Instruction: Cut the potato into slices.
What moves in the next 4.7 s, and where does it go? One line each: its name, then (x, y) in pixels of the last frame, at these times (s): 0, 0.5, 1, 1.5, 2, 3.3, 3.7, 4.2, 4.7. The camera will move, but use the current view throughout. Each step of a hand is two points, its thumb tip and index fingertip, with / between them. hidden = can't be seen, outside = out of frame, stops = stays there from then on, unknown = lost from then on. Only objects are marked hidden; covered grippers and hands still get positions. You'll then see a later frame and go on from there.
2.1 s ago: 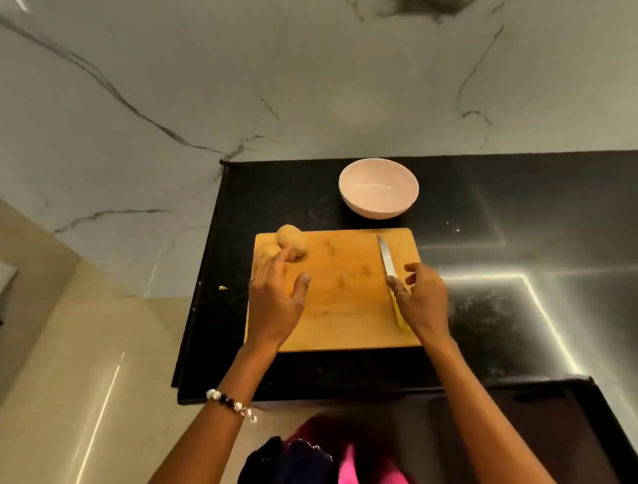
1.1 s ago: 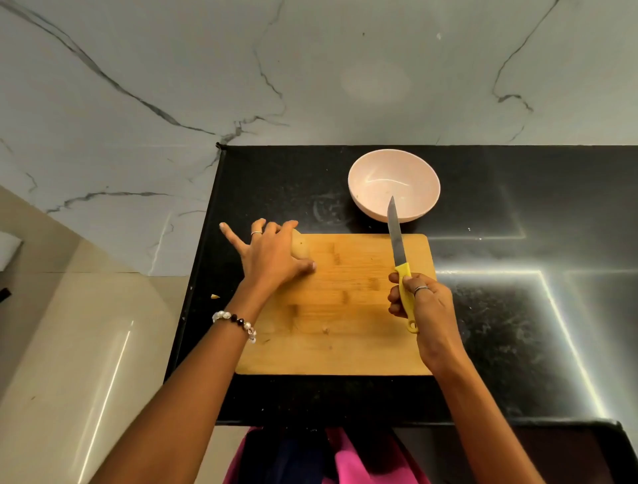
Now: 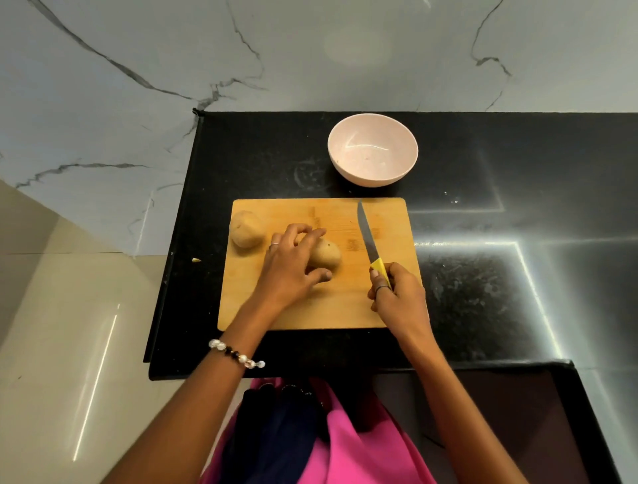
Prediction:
knife with yellow handle: (377, 261) (358, 274) (356, 273) (355, 270) (348, 256) (357, 270) (350, 261) (346, 273) (370, 246)
left hand: (331, 271)/(322, 226) (332, 262)/(330, 227) (331, 256)/(328, 227) stops
right hand: (373, 267)/(370, 277) (358, 286)/(359, 264) (354, 288)/(361, 249) (355, 285)/(360, 245) (346, 274)/(351, 234) (357, 286)/(359, 247) (350, 284)/(353, 242) (351, 316)/(352, 272) (372, 260)/(372, 227)

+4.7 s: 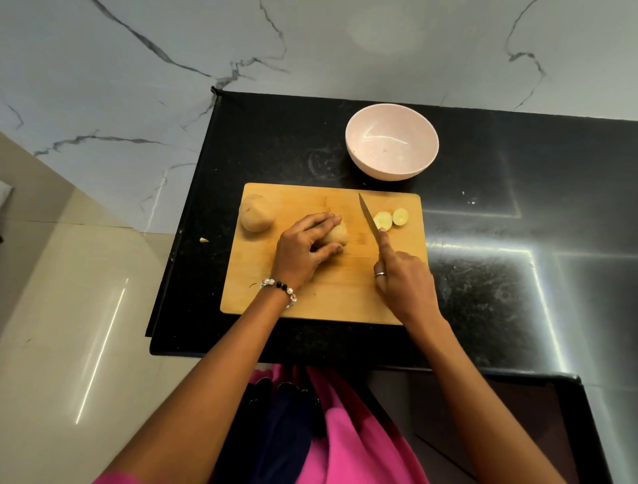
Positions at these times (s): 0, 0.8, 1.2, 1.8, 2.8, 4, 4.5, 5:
knife with yellow handle: (380, 240) (353, 250) (350, 267) (360, 259) (347, 266) (352, 260) (343, 247) (355, 260)
right hand: (380, 255)/(383, 221) (351, 275)/(356, 231) (350, 301)/(357, 258) (358, 278)/(360, 240) (348, 301)/(352, 258) (353, 279)/(357, 244) (346, 275)/(349, 234) (356, 284)/(357, 245)

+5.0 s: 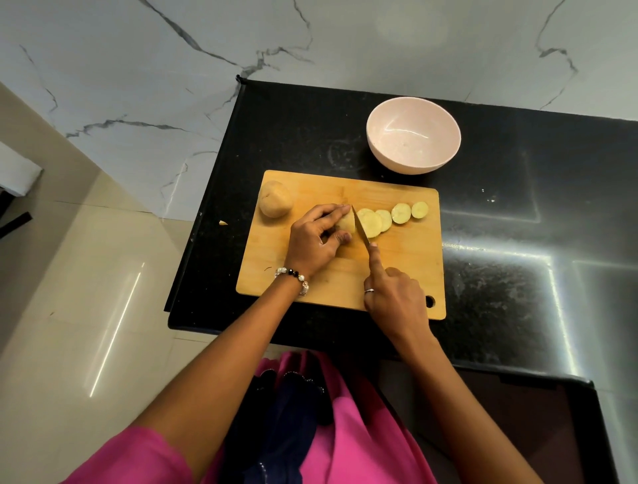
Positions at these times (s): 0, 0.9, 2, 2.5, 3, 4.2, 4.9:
knife with yellow handle: (370, 250) (366, 244) (371, 249) (370, 250) (385, 241) (351, 239) (383, 244)
right hand: (370, 273)/(373, 235) (364, 267)/(371, 227) (370, 282)/(373, 246) (369, 274)/(375, 237) (386, 261)/(390, 226) (355, 267)/(356, 228) (385, 265)/(387, 232)

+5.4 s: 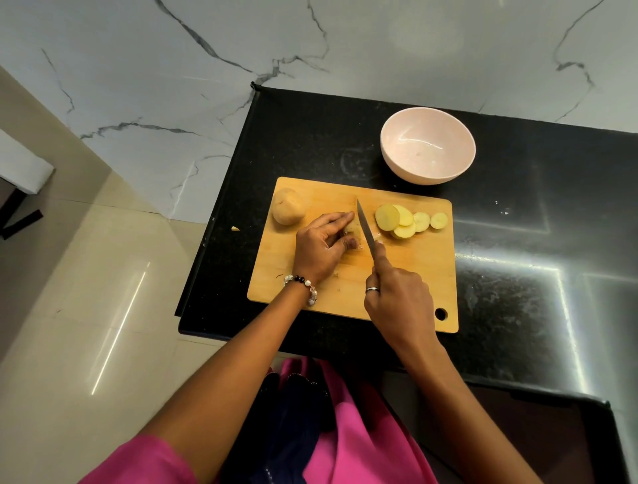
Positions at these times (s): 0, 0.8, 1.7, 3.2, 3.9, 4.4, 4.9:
knife with yellow handle: (374, 248) (369, 246) (359, 241) (377, 250) (363, 244) (357, 241) (358, 250)
right hand: (373, 270)/(378, 231) (369, 271)/(377, 228) (364, 265)/(366, 227) (377, 266)/(380, 231) (363, 269)/(369, 226) (360, 265)/(362, 225) (363, 278)/(361, 237)

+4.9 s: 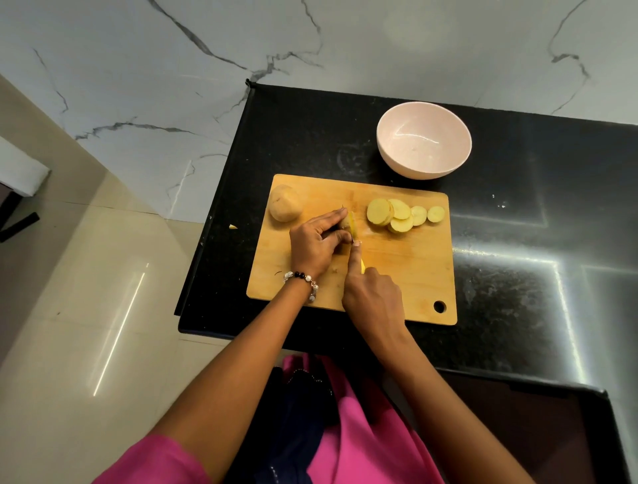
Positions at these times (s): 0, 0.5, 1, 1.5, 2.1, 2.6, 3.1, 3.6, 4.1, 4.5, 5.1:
knife with yellow handle: (356, 245) (363, 257) (377, 251) (398, 246) (373, 257) (374, 250) (364, 247) (354, 233) (364, 255) (373, 238) (360, 241)
left hand: (346, 231)/(339, 209) (352, 231)/(339, 206) (349, 230)/(338, 206) (340, 228)/(354, 213) (351, 235)/(340, 210) (353, 234)/(338, 201) (349, 234)/(339, 205) (344, 232)/(340, 206) (348, 232)/(338, 204) stops
right hand: (361, 273)/(359, 233) (367, 286)/(369, 245) (378, 272)/(382, 238) (405, 255)/(405, 231) (378, 272)/(379, 241) (376, 269)/(379, 235) (365, 264)/(366, 228) (357, 250)/(358, 215) (366, 281)/(368, 241) (373, 259)/(375, 223) (360, 261)/(361, 221)

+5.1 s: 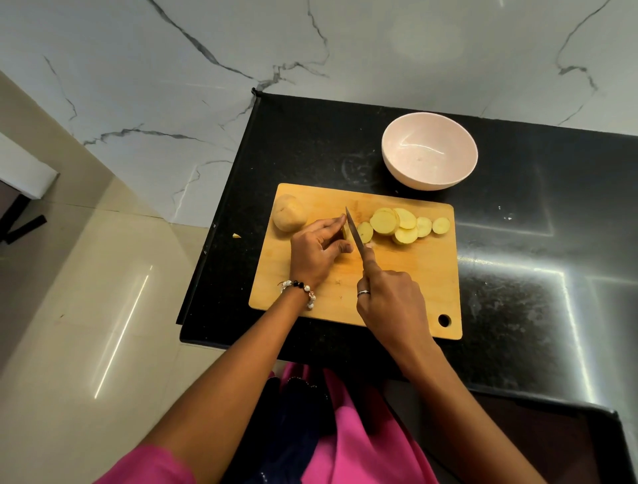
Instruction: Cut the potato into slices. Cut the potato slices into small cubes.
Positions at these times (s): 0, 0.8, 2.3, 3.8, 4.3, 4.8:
knife with yellow handle: (364, 253) (357, 251) (388, 262) (357, 273) (359, 286) (351, 265)
potato: (343, 233) (346, 233) (343, 237) (341, 252) stops
left hand: (351, 241)/(339, 215) (345, 240)/(341, 216) (344, 244)/(338, 219) (349, 259)/(333, 219) (345, 259)/(333, 223) (343, 259)/(334, 225)
right hand: (364, 274)/(365, 233) (357, 274)/(357, 233) (391, 277)/(393, 247) (356, 300)/(363, 257) (355, 335)/(364, 286) (352, 290)/(357, 249)

